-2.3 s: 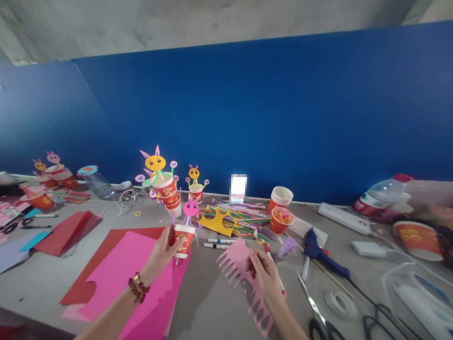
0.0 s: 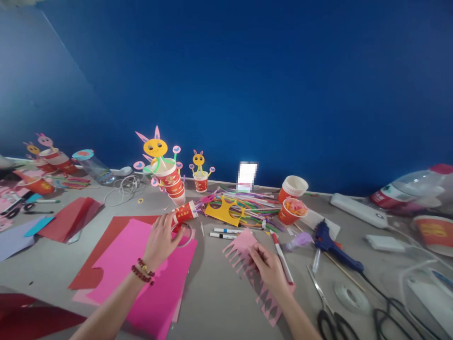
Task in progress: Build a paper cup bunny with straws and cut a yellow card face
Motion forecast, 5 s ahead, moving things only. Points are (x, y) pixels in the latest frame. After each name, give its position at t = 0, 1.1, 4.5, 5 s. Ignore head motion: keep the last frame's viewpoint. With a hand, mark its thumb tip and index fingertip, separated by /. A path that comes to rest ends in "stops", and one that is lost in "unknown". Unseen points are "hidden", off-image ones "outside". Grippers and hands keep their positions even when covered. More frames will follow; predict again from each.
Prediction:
magenta card sheet: (142, 274) (145, 281) (220, 297) (220, 298)
left hand: (183, 226)/(179, 212) (174, 249)/(168, 236) (175, 287)/(178, 268) (248, 338)/(254, 291)
right hand: (249, 246)/(257, 262) (248, 248)/(253, 264) (318, 285)/(313, 273) unknown

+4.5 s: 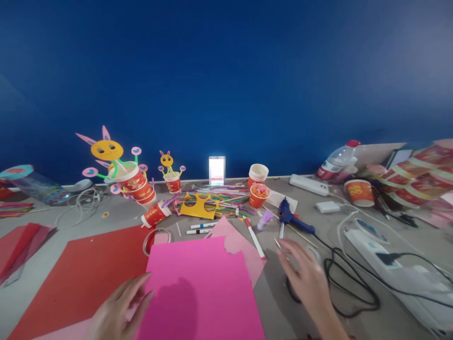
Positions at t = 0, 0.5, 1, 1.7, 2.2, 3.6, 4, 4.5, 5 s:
clear tape roll: (311, 255) (312, 256) (312, 257) (239, 260) stops
left hand: (149, 295)/(152, 275) (227, 319)/(230, 274) (227, 316)/(229, 276) (227, 310)/(230, 277) (236, 285)/(230, 254) (242, 266)/(238, 248) stops

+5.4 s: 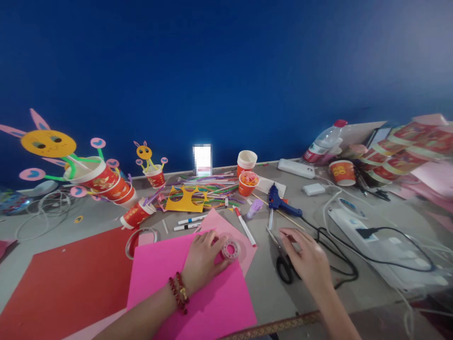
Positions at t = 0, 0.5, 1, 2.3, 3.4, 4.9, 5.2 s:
magenta card sheet: (188, 288) (188, 288) (188, 288) (188, 288) (188, 288) (190, 290) (165, 294)
left hand: (230, 257)/(230, 238) (233, 260)/(228, 240) (232, 261)/(226, 242) (232, 261)/(226, 243) (232, 260)/(227, 240) (195, 250)/(188, 238) (159, 246)/(160, 252)
right hand: (284, 235)/(280, 234) (227, 238)/(220, 240) (202, 207)/(200, 208) (199, 208)/(199, 200) (199, 210)/(200, 205) (230, 257)/(229, 242) (234, 252)/(235, 236)

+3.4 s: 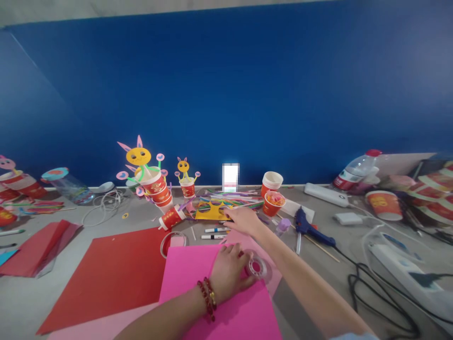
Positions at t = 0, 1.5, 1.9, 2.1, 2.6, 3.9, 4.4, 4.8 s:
magenta card sheet: (214, 296) (215, 301) (195, 295) (135, 292) (116, 285) stops
clear tape roll: (256, 267) (257, 266) (258, 263) (260, 263) (259, 264) (244, 284) (235, 272) (234, 273)
yellow card with cut-outs: (212, 210) (215, 212) (215, 212) (215, 212) (218, 213) (233, 286) (239, 288) (239, 288)
black pen: hidden (261, 262) (267, 261) (267, 262) (267, 263) (252, 283) (258, 262) (254, 265)
black pen cap: hidden (256, 258) (262, 255) (263, 257) (262, 257) (248, 279) (251, 257) (249, 260)
left hand: (258, 278)/(252, 257) (221, 260)/(215, 247) (194, 247)/(193, 253) (147, 235)/(143, 243) (200, 228)/(209, 219) (233, 307)/(233, 272) (237, 286)/(237, 264) (235, 283)/(237, 265)
right hand: (226, 223)/(226, 217) (256, 275)/(255, 259) (260, 269)/(261, 254) (261, 271)/(263, 254) (259, 270)/(262, 254) (250, 302)/(245, 272) (257, 273)/(253, 256) (255, 275)/(251, 263)

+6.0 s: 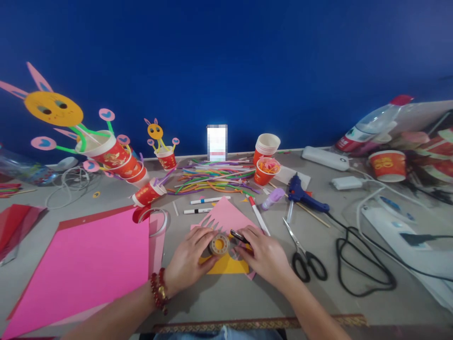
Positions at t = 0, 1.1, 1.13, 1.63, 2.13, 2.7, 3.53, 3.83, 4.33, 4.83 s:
clear tape roll: (219, 245) (215, 247) (215, 247) (215, 248) (215, 251) (216, 255) (216, 255) (216, 255) (217, 250) (215, 247)
black pen: (240, 237) (229, 240) (229, 240) (229, 241) (241, 238) (220, 301) (294, 249) (252, 257) (265, 268) (240, 239)
black pen cap: (235, 234) (225, 236) (225, 237) (224, 235) (234, 232) (214, 298) (171, 271) (175, 235) (179, 198) (179, 198)
left hand: (218, 254)/(221, 236) (216, 256)/(220, 237) (217, 255)/(220, 237) (217, 256)/(219, 232) (215, 255)/(216, 234) (213, 309)/(203, 304) (166, 266)/(157, 309) (183, 210)/(183, 205) (222, 260)/(223, 235) (220, 259)/(221, 235)
right hand: (240, 246)/(237, 237) (226, 249)/(222, 236) (225, 249)/(221, 237) (226, 250)/(222, 236) (243, 245)/(234, 229) (225, 302)/(233, 301) (292, 265)/(275, 253) (266, 267)/(245, 245) (253, 253)/(242, 244) (227, 243)/(227, 247)

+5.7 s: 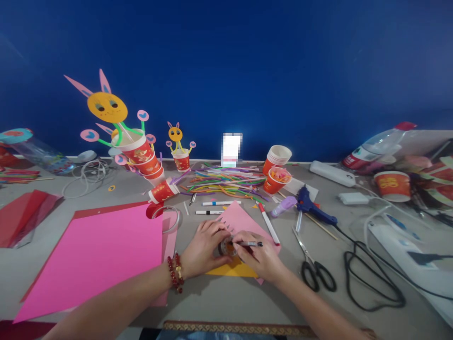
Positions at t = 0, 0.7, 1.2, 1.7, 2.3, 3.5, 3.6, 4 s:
black pen: (248, 244) (251, 239) (246, 236) (233, 228) (231, 229) (232, 245) (231, 240) (233, 230)

